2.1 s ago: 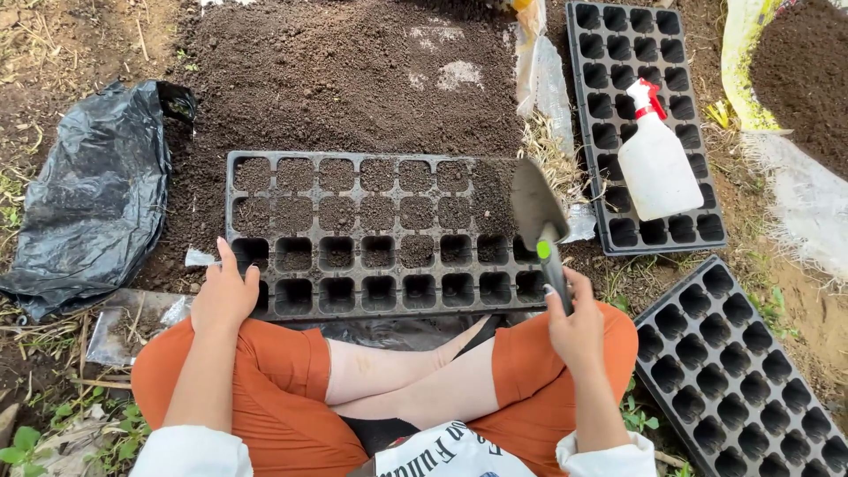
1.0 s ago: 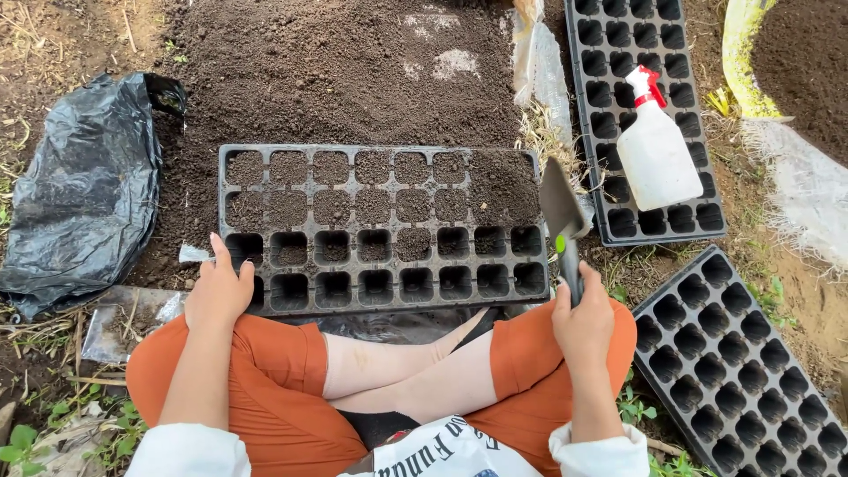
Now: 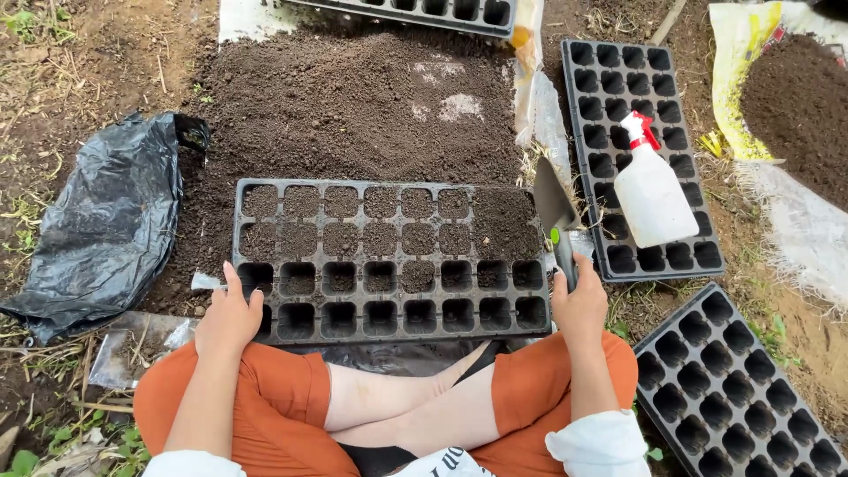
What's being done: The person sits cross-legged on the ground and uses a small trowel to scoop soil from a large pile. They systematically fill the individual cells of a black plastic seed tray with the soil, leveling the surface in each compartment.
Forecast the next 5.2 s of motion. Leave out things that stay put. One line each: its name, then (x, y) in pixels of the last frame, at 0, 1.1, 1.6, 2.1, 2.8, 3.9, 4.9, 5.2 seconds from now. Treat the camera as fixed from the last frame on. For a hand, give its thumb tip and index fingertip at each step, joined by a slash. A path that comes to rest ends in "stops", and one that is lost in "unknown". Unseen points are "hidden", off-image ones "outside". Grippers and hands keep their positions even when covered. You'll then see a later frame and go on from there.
small metal trowel with grey and green handle: (556, 219) (565, 210) (511, 234) (544, 203) (560, 247) (404, 253) (391, 149) (353, 189)
right hand: (559, 273)/(573, 255) (565, 264)/(578, 247) (533, 293)/(540, 268) (552, 253)/(561, 237) (550, 305)/(568, 283) (415, 316)/(424, 282) (409, 179)/(413, 168) (386, 229)/(386, 213)

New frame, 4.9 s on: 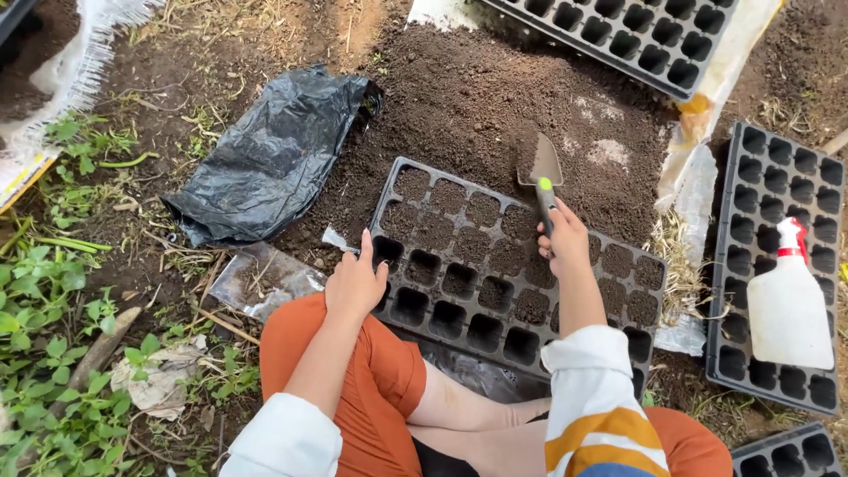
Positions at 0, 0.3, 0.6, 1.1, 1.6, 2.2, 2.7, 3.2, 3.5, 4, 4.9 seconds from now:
small metal trowel with grey and green handle: (545, 175) (509, 204) (449, 220) (435, 234) (429, 245) (429, 180) (462, 200) (436, 268) (529, 226) (536, 245) (511, 139)
left hand: (384, 264)/(365, 234) (386, 263)/(364, 234) (384, 261)/(364, 232) (386, 261)/(366, 231) (384, 260)/(366, 231) (378, 258)/(368, 233) (366, 254)/(368, 224) (351, 251)/(349, 230) (354, 262)/(359, 250) (373, 256)/(361, 239) (378, 228)/(374, 230)
right hand: (553, 210)/(555, 199) (531, 253)/(528, 237) (455, 281)/(467, 253) (425, 307)/(442, 268) (424, 322)/(437, 282) (472, 229)/(461, 202) (497, 255)/(494, 225) (489, 316)/(475, 289) (542, 288)/(550, 257) (566, 308)/(567, 279) (523, 162)/(526, 153)

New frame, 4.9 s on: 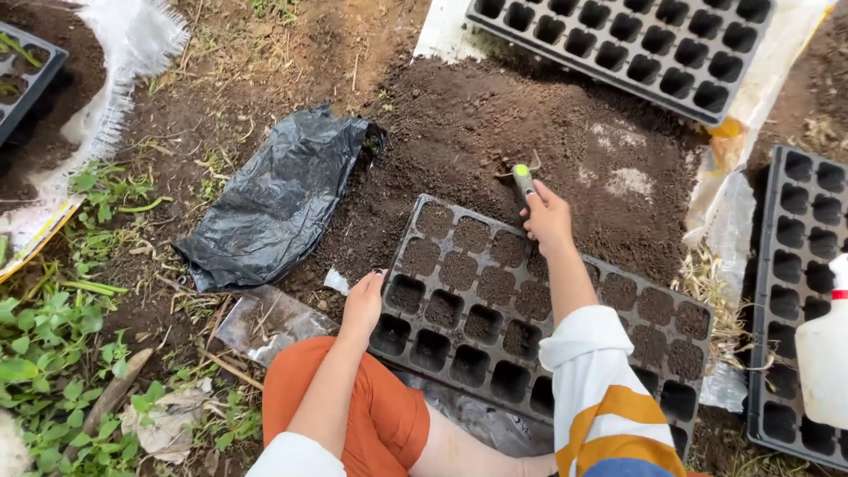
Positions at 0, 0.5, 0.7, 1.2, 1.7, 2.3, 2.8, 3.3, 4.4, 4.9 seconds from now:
small metal trowel with grey and green handle: (521, 172) (533, 231) (512, 274) (468, 305) (531, 339) (700, 253) (625, 248) (565, 220) (542, 307) (538, 321)
left hand: (379, 272)/(377, 271) (378, 278)/(385, 276) (378, 279)/(385, 277) (381, 280)/(390, 277) (380, 283)/(384, 279) (378, 279)/(379, 276) (374, 282)/(376, 281) (374, 281)/(375, 280) outside unknown
right hand: (533, 197)/(538, 186) (579, 279)/(571, 256) (572, 319)/(560, 293) (532, 345)/(517, 319) (594, 390)/(579, 361) (699, 293)/(714, 282) (648, 286)/(649, 266) (589, 244)/(589, 227) (604, 345)/(591, 320) (593, 369)/(587, 346)

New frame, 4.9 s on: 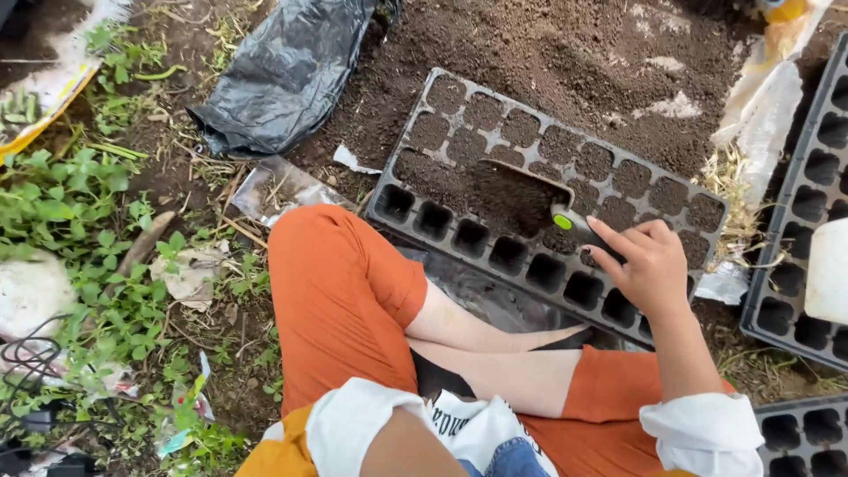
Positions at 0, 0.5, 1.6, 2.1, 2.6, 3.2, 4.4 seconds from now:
small metal trowel with grey and green handle: (543, 201) (552, 203) (594, 255) (613, 215) (611, 209) (511, 225) (485, 144)
right hand: (592, 248)/(590, 225) (598, 253)/(601, 231) (585, 315)/(607, 292) (605, 274)/(629, 253) (615, 269)/(633, 245) (548, 279)/(544, 250) (507, 202)/(513, 171)

